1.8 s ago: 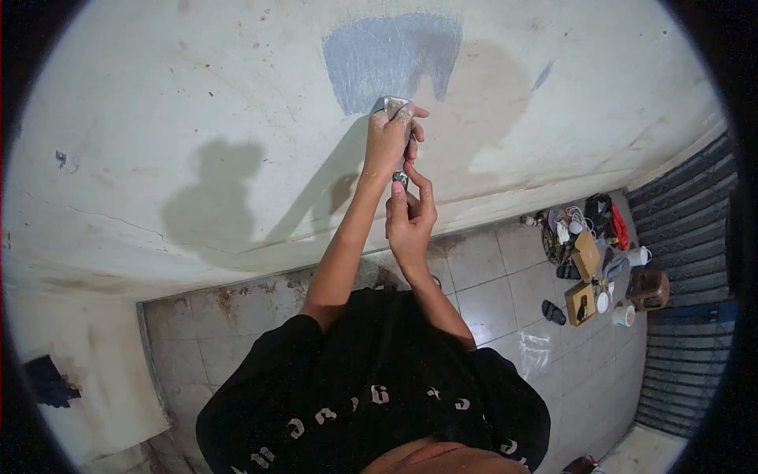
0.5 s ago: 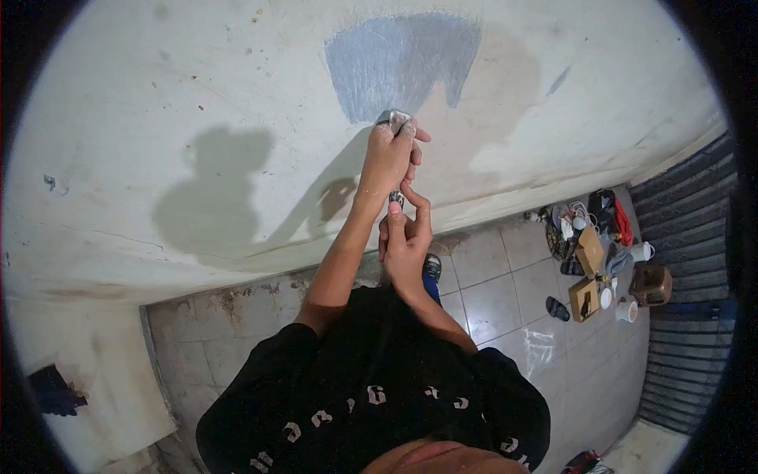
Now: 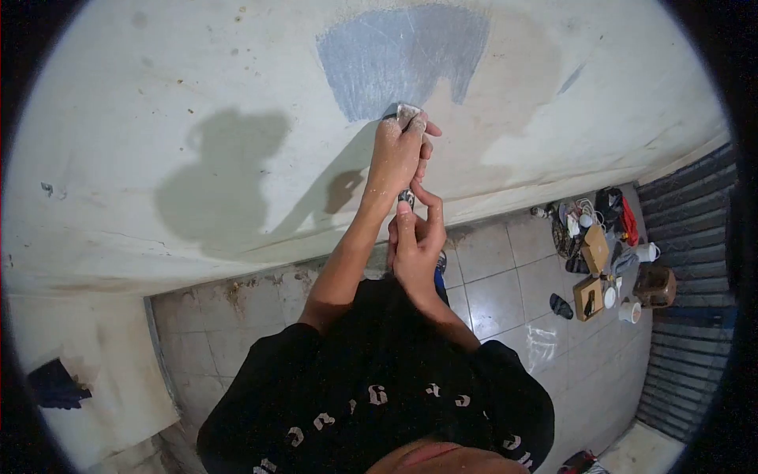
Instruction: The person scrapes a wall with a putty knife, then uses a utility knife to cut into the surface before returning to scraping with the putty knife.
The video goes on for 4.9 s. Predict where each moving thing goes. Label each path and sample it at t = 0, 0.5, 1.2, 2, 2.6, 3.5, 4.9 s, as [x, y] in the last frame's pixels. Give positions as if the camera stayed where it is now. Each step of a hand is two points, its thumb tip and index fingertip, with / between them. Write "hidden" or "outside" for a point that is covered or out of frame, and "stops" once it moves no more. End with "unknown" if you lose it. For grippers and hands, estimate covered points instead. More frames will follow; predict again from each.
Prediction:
metal putty knife with dark handle: [406, 180] [407, 179] [411, 178] [409, 184] [410, 179] [414, 180] [419, 172]
left hand: [421, 114]/[430, 135] [421, 117]/[431, 136] [422, 114]/[432, 136] [423, 116]/[433, 136] [427, 112]/[434, 136] [426, 114]/[436, 137] [435, 105]/[444, 127]
right hand: [401, 208]/[407, 189] [402, 207]/[409, 187] [403, 206]/[411, 186] [406, 208]/[413, 190] [406, 202]/[416, 183] [408, 205]/[418, 187] [414, 197]/[424, 180]

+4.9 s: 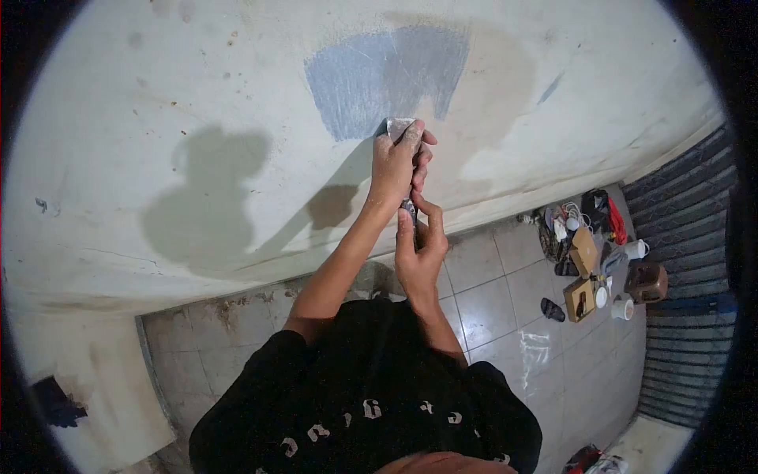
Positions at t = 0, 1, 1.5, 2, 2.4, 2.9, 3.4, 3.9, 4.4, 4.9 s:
metal putty knife with dark handle: [406, 190] [405, 193] [411, 193] [426, 170] [416, 185] [431, 162] [405, 196] [411, 193] stops
left hand: [420, 124]/[429, 145] [417, 122]/[427, 145] [420, 119]/[431, 142] [431, 100]/[444, 123] [420, 110]/[435, 132] [435, 92]/[449, 117] [406, 131]/[422, 149] [283, 151]/[295, 137] unknown
right hand: [402, 214]/[411, 197] [407, 215]/[416, 196] [409, 214]/[420, 194] [422, 204]/[433, 183] [419, 207]/[429, 186] [427, 194]/[439, 173] [403, 220]/[414, 200] [409, 219]/[418, 199] stops

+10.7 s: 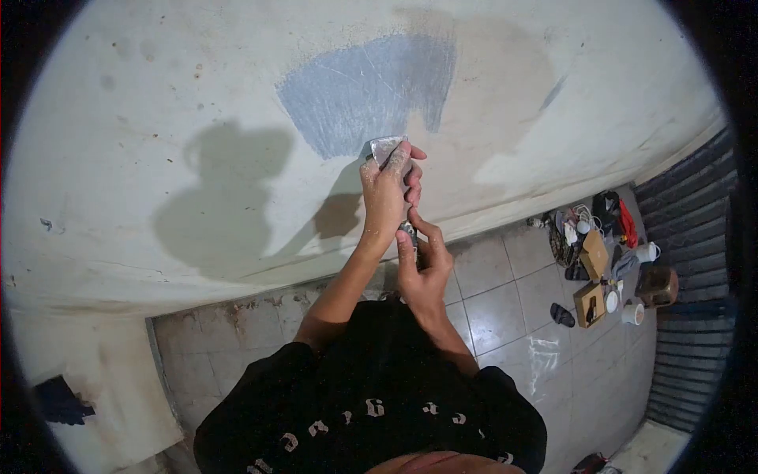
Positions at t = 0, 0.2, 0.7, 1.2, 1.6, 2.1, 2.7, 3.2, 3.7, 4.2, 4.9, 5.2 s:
metal putty knife with dark handle: [404, 211] [403, 211] [410, 214] [410, 213] [407, 208] [408, 207] [413, 193] [416, 190] [410, 201] [417, 183] [409, 202] [408, 203]
left hand: [406, 142]/[420, 158] [402, 141]/[419, 155] [406, 147]/[422, 154] [397, 148]/[418, 164] [398, 146]/[418, 165] [399, 143]/[418, 166] [407, 125]/[424, 151] [404, 116]/[423, 143] [402, 128]/[420, 154] [407, 112]/[422, 140] [405, 124]/[418, 154] [404, 127]/[418, 154]
right hand: [401, 236]/[411, 213] [401, 237]/[413, 216] [416, 239]/[415, 210] [418, 236]/[417, 212] [414, 233]/[415, 213] [412, 229]/[415, 210] [417, 220]/[422, 199] [421, 218]/[424, 196] [416, 227]/[419, 207] [420, 219]/[423, 198] [416, 223]/[419, 204] [417, 224]/[421, 204]

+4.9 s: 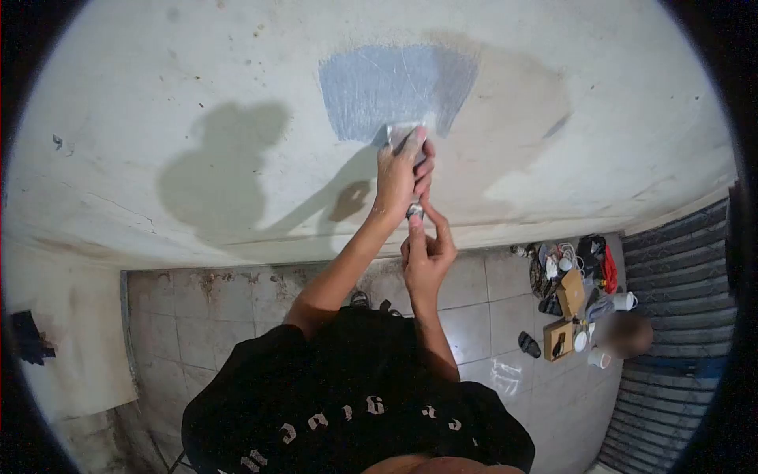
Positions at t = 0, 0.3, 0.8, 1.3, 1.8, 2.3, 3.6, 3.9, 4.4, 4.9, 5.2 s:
metal putty knife with dark handle: [413, 196] [412, 196] [420, 196] [416, 194] [418, 191] [416, 194] [418, 194] [423, 185] [425, 269] [425, 297] [370, 241]
left hand: [425, 125]/[431, 155] [424, 128]/[430, 154] [425, 129]/[433, 156] [426, 126]/[432, 152] [428, 121]/[434, 150] [427, 118]/[433, 147] [431, 123]/[435, 152] [437, 116]/[443, 143] [299, 326]/[305, 329] [312, 317]/[314, 316] [334, 235]/[357, 239]
right hand: [415, 216]/[420, 200] [416, 218]/[422, 200] [419, 221]/[424, 203] [417, 216]/[422, 199] [418, 215]/[425, 197] [422, 214]/[429, 196] [420, 217]/[425, 200] [422, 210]/[429, 190] [426, 340]/[433, 345] [423, 298]/[423, 301] [378, 260]/[379, 248]

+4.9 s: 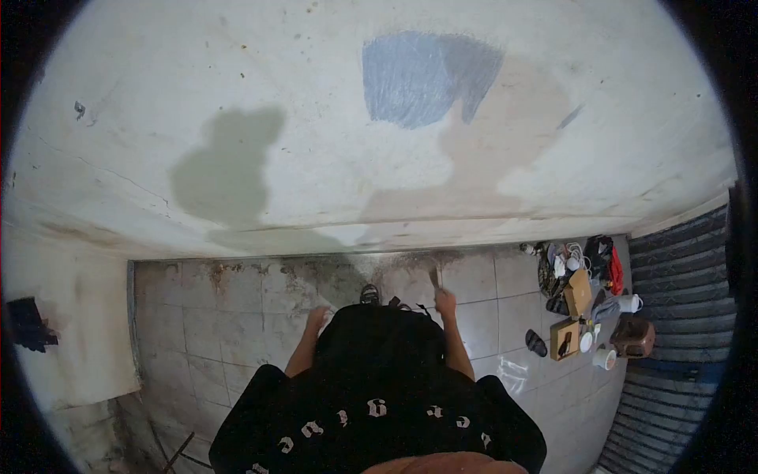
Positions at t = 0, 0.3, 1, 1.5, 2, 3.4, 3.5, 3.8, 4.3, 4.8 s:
metal putty knife with dark handle: [438, 288] [392, 224] [400, 200] [425, 190] [433, 186] [417, 180] [415, 180] [418, 181] [421, 182] [424, 184]
left hand: [325, 305]/[327, 305] [356, 218]/[377, 224] [406, 138]/[423, 146] [432, 127]/[446, 140] [435, 122]/[450, 134] [414, 121]/[420, 142] [416, 118]/[417, 142] [419, 124]/[420, 145] [427, 138]/[422, 147] [425, 133]/[424, 146]
right hand: [437, 288]/[436, 291] [400, 242]/[400, 230] [407, 226]/[387, 226] [429, 211]/[414, 225] [437, 207]/[424, 223] [407, 210]/[418, 195] [405, 208]/[418, 190] [407, 207]/[419, 192] [414, 209]/[423, 195] [420, 212]/[428, 198]

